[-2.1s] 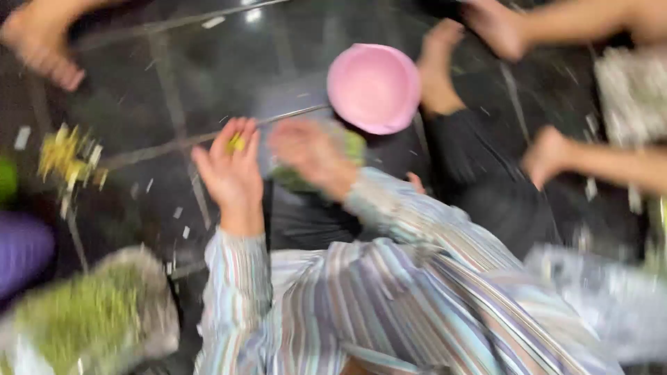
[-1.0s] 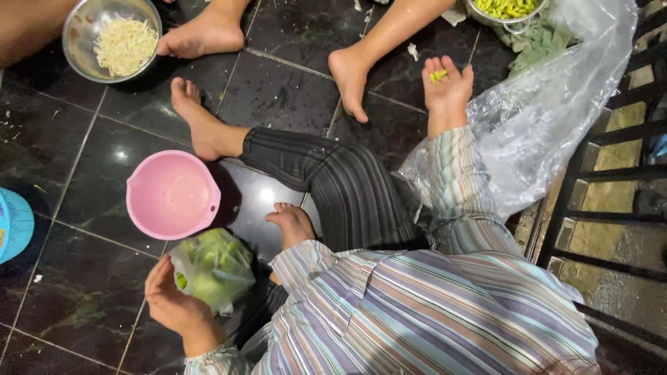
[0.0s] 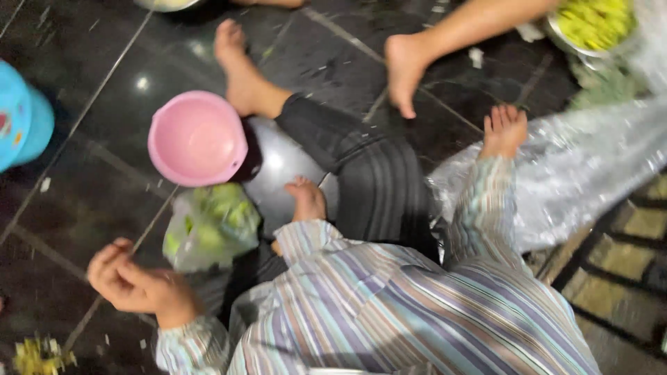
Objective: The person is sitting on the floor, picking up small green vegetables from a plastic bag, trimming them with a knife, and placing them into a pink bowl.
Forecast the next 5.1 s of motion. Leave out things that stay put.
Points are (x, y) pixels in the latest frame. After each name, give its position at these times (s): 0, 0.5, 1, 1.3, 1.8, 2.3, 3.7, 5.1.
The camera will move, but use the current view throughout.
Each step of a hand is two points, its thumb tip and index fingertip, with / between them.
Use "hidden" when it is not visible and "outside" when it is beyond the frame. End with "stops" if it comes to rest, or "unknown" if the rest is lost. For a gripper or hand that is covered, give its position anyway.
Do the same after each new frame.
pink plastic bowl: (197, 139) (197, 139) (212, 134) (225, 138) (241, 154) stops
clear plastic bag of green chayotes: (213, 224) (213, 224) (212, 221) (193, 227) (188, 236) (207, 221) (206, 231) (296, 176)
blue plastic basket: (12, 117) (12, 117) (12, 117) (12, 117) (12, 117) (112, 115) (319, 46) (319, 46)
left hand: (117, 262)/(126, 252) (144, 288)/(118, 280) (204, 250)/(196, 241) (135, 277)/(141, 278) (150, 276)/(157, 271) (150, 275)/(155, 269) (160, 280)/(174, 273) (252, 197)/(231, 185)
right hand: outside (269, 140)/(246, 119) (257, 170)/(248, 150) (264, 170)/(261, 152) (186, 266)/(163, 248) (199, 124)/(199, 120) (227, 236)/(216, 209) (317, 181)/(316, 174)

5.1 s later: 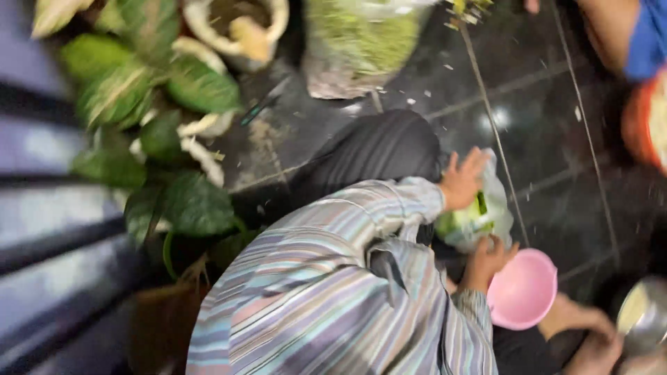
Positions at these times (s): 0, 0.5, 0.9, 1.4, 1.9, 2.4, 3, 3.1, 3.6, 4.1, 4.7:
clear plastic bag of green chayotes: (474, 210) (468, 199) (411, 145) (417, 147) (422, 154) (422, 159) stops
knife with light blue handle: hidden hidden hidden hidden (437, 170) (434, 156) (436, 164) (432, 165) (433, 167) (462, 181) (477, 174)
left hand: (481, 185)/(491, 164) (469, 173)/(467, 173) (389, 128)/(381, 121) (411, 139)/(407, 137) (395, 162)/(398, 112) (411, 149)/(407, 125) (418, 180)/(412, 158) (421, 178)/(419, 153) (416, 174)/(416, 156) (420, 151)/(416, 145) (422, 163)/(431, 163)
right hand: (484, 236)/(493, 234) (484, 226)/(489, 222) (450, 157)/(464, 143) (428, 152)/(424, 142) (440, 194)/(454, 147) (434, 179)/(435, 165) (427, 186)/(434, 179) (426, 188)/(432, 179) (426, 188)/(427, 188) (451, 188)/(451, 180) (449, 184)/(457, 161)

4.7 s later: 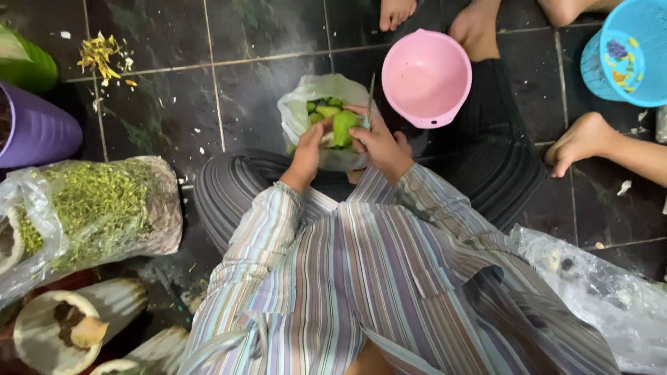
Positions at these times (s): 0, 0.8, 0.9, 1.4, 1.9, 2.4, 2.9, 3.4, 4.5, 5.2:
knife with light blue handle: (369, 108) (360, 128) (369, 121) (372, 86) (375, 53) (353, 103) (351, 92) (349, 80) (351, 46) (358, 130)
left hand: (321, 125)/(333, 120) (311, 156)/(292, 124) (309, 126)/(287, 104) (294, 106)/(287, 96) (279, 89)/(280, 96) (304, 137)/(284, 123) (299, 138)/(280, 111) (282, 105)/(279, 106) (276, 107)/(278, 111) (319, 143)/(303, 132)
right hand: (349, 132)/(345, 106) (360, 143)/(366, 118) (367, 128)/(381, 95) (352, 97)/(353, 83) (359, 63)/(359, 66) (353, 126)/(364, 104) (355, 134)/(366, 106) (350, 92)/(350, 77) (343, 64)/(346, 64) (351, 133)/(360, 127)

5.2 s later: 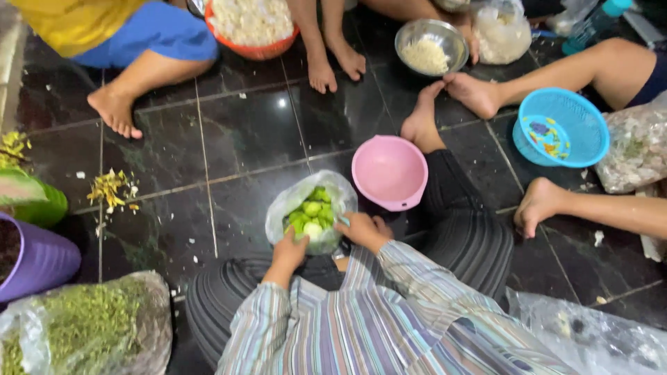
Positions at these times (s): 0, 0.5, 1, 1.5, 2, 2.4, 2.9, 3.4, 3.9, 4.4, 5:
knife with light blue handle: (342, 219) (344, 213) (361, 213) (340, 211) (321, 201) (346, 199) (314, 206) (306, 216) stops
small green chayote: hidden hidden hidden hidden (296, 214) (297, 216) (293, 221) (295, 225) stops
left hand: (308, 236)/(293, 228) (299, 226)/(291, 222) (320, 245)/(301, 234) (300, 227)/(286, 214) (301, 225)/(289, 217) (297, 217)/(294, 211) (292, 221)/(295, 214) (297, 223)/(297, 215) stops
right hand: (336, 223)/(344, 216) (336, 223)/(339, 218) (352, 223)/(352, 216) (335, 220)/(335, 205) (322, 213)/(320, 203) (338, 205)/(342, 182) (325, 215)/(314, 201) (316, 222)/(305, 206) stops

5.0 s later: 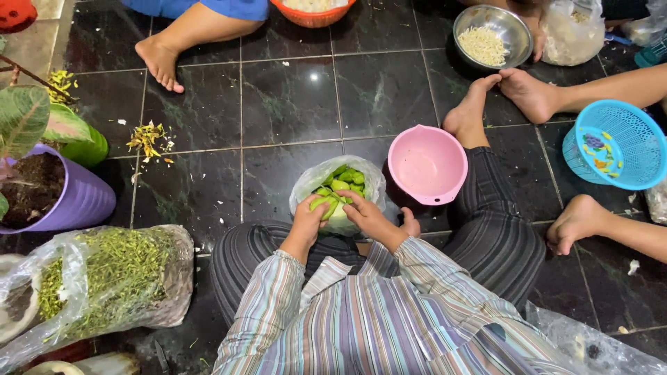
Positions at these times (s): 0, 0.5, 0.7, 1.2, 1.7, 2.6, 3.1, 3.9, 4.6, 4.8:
knife with light blue handle: (340, 196) (345, 184) (349, 185) (349, 188) (348, 185) (326, 207) stops
small green chayote: (324, 206) (322, 198) (323, 198) (310, 190) (315, 191) (317, 199) stops
left hand: (328, 200)/(328, 197) (326, 203)/(322, 195) (327, 200)/(321, 192) (322, 197)/(308, 181) (317, 193)/(313, 183) (305, 197)/(320, 184) (291, 191)/(317, 190) (320, 195)/(307, 180) (327, 195)/(322, 182) (326, 196)/(316, 181)
right hand: (345, 203)/(336, 191) (355, 197)/(348, 184) (355, 197)/(349, 180) (356, 195)/(348, 181) (352, 193)/(348, 180) (330, 207)/(322, 193) (326, 212)/(318, 195) (329, 211)/(324, 190) (325, 212)/(320, 189) (325, 211)/(318, 189)

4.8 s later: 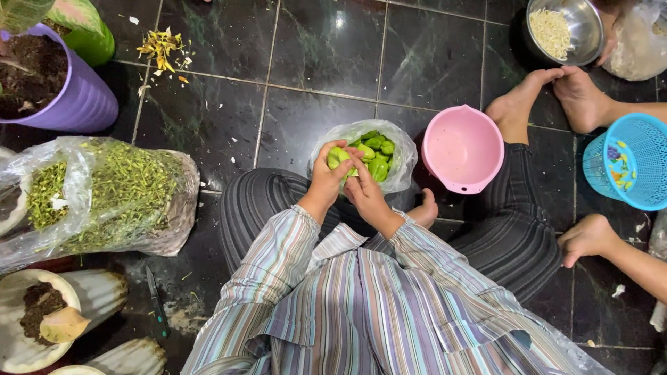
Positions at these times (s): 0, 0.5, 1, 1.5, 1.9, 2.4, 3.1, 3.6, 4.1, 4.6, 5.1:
knife with light blue handle: (351, 170) (352, 170) (351, 169) (352, 170) (355, 169) (398, 152) (452, 130) (452, 144) (438, 146) (430, 148) (422, 157)
small green chayote: (339, 159) (338, 159) (340, 160) (342, 162) (344, 163) (357, 163) (352, 175) (366, 151) (379, 154) stops
left hand: (355, 160)/(345, 141) (353, 161)/(341, 141) (356, 165)/(340, 140) (354, 164)/(346, 144) (354, 166)/(349, 142) (369, 180)/(353, 150) (363, 178)/(353, 179) (374, 149)/(362, 147) (330, 170)/(327, 165) (345, 174)/(349, 168) (345, 175)/(349, 165)
right hand: (350, 175)/(347, 150) (350, 175)/(347, 149) (350, 172)/(348, 149) (349, 173)/(346, 149) (352, 175)/(353, 149) (366, 175)/(371, 147) (451, 146)/(470, 126) (450, 159)/(457, 143) (439, 161)/(439, 149) (432, 160)/(439, 145) (421, 168)/(424, 153)

